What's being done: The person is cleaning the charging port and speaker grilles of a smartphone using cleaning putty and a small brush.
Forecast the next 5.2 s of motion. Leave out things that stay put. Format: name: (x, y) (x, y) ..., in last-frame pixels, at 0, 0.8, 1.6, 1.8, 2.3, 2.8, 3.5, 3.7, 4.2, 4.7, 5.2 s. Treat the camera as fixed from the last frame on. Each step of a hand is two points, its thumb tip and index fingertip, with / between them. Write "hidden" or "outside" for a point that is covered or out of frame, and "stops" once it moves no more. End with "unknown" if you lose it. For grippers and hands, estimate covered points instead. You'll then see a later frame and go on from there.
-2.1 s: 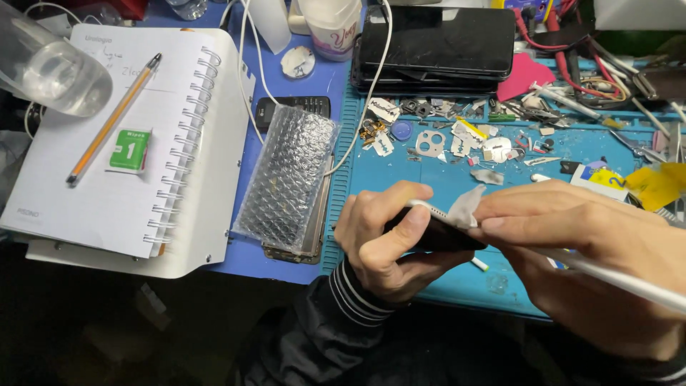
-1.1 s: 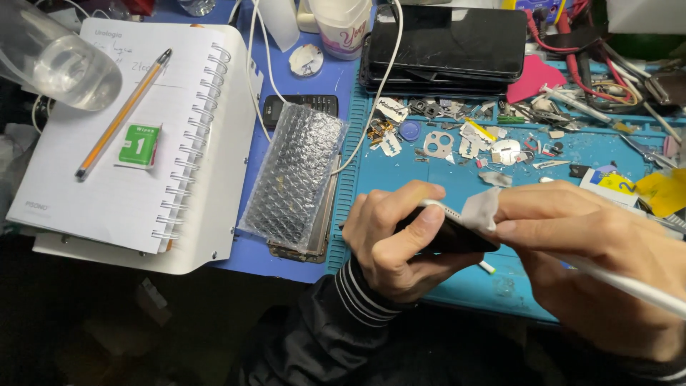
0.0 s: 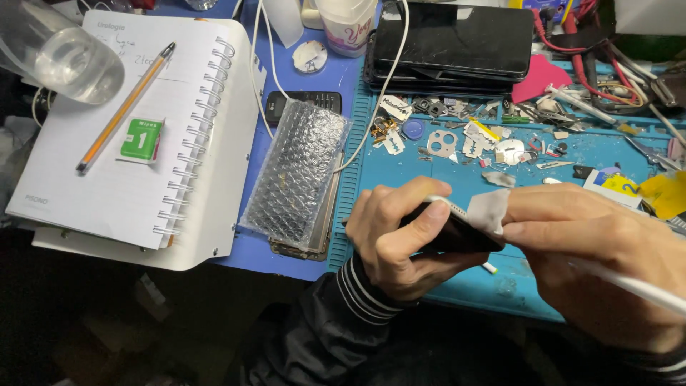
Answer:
smartphone with black screen and silver edge: (459, 228) (428, 223) (436, 222) (434, 220) (434, 220) (435, 221) (435, 220) (436, 221) (437, 219) (438, 221) (449, 227)
small white cleaning wipe: (489, 210) (452, 187) (462, 187) (460, 186) (459, 181) (462, 184) (462, 182) (463, 184) (463, 181) (467, 184) (471, 188)
thin white syringe tool: (632, 285) (631, 234) (614, 247) (609, 239) (601, 224) (601, 228) (608, 215) (599, 223) (596, 218) (604, 244) (649, 248)
left hand: (497, 230)/(435, 211) (476, 228)/(394, 195) (477, 235)/(410, 194) (476, 232)/(408, 194) (478, 227)/(408, 194) (478, 227)/(410, 194) (478, 234)/(411, 194) (480, 225)/(412, 196) (480, 225)/(410, 193) (481, 225)/(412, 196) (496, 230)/(428, 204)
right hand: (512, 237)/(511, 236) (530, 215)/(568, 200) (496, 231)/(548, 214) (505, 231)/(559, 205) (496, 218)/(550, 194) (496, 216)/(543, 194) (526, 220)/(575, 190) (500, 221)/(547, 192) (495, 209)/(521, 194) (498, 213)/(497, 200) (490, 237)/(528, 216)

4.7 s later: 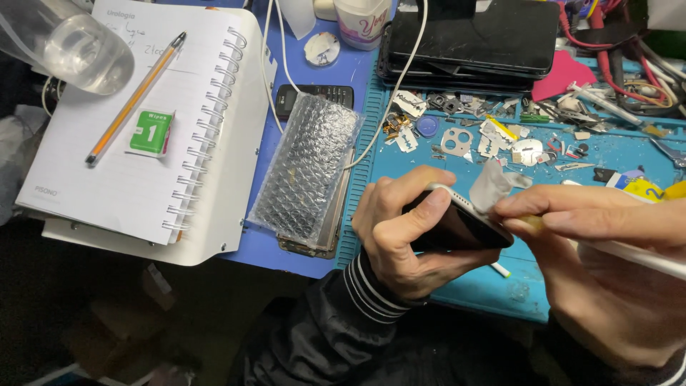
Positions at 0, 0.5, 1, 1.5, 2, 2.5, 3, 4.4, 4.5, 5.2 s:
smartphone with black screen and silver edge: (461, 225) (473, 231) (489, 238) (489, 239) (482, 235) (476, 232) (468, 227) stops
small white cleaning wipe: (490, 187) (499, 192) (496, 200) (494, 201) (508, 199) (507, 194) (497, 187) (481, 183) (496, 185) (476, 182)
thin white syringe tool: (638, 256) outside outside outside outside outside (683, 240) (675, 256) (673, 252) (666, 255)
left hand: (504, 230)/(437, 199) (521, 236)/(454, 208) (529, 234)/(475, 217) (531, 238)/(475, 215) (527, 234)/(465, 216) (520, 236)/(458, 210) (515, 230)/(449, 202) (518, 236)/(450, 204) (515, 231)/(443, 202) (516, 234)/(444, 202)
right hand: (522, 218)/(522, 204) (517, 244)/(562, 224) (522, 240)/(550, 220) (513, 236)/(549, 222) (519, 246)/(558, 224) (521, 244)/(555, 226) (516, 235)/(556, 211) (499, 233)/(533, 208) (513, 241)/(544, 211) (503, 234)/(532, 208)

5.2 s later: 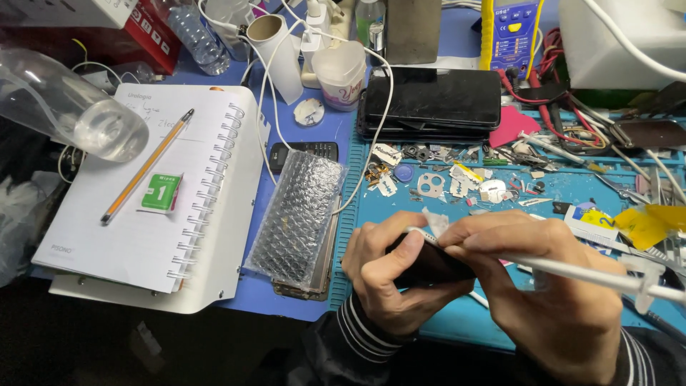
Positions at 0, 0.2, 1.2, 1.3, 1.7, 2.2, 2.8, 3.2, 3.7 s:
smartphone with black screen and silver edge: (432, 263) (434, 264) (434, 263) (432, 264) (428, 262) (429, 265) (438, 275) (436, 272) (430, 274)
small white cleaning wipe: (436, 223) (436, 224) (453, 228) (443, 226) (452, 229) (450, 236) (464, 253) (542, 234) (524, 251)
thin white syringe tool: (584, 274) (576, 268) (590, 291) (575, 284) (595, 294) (619, 247) (546, 228) (600, 243) (599, 234)
left hand: (479, 266)/(410, 241) (482, 268)/(420, 241) (476, 263)/(412, 242) (473, 263)/(411, 243) (473, 262)/(406, 239) (476, 278)/(404, 244) (483, 286)/(418, 252) (482, 278)/(418, 247) (477, 283)/(413, 244)
right hand: (464, 266)/(480, 242) (459, 261)/(470, 235) (468, 265)/(497, 248) (455, 255)/(486, 240) (476, 255)/(511, 244) (579, 248)/(576, 232) (476, 269)/(450, 222) (533, 234)/(538, 221) (527, 261)/(532, 239)

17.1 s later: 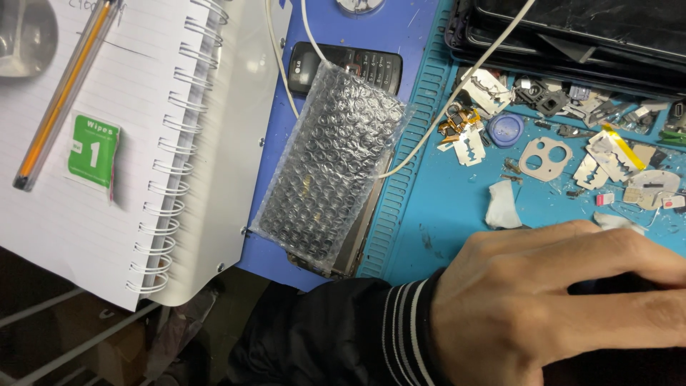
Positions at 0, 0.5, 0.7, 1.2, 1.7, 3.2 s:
smartphone with black screen and silver edge: (616, 287) (623, 296) (624, 297) (553, 369) (511, 329) (458, 308)
thin white syringe tool: hidden hidden hidden outside outside (672, 302)
left hand: (612, 341)/(666, 249) (617, 352)/(678, 254) (615, 355)/(677, 255) (596, 367)/outside outside/(632, 315) outside/(591, 332)

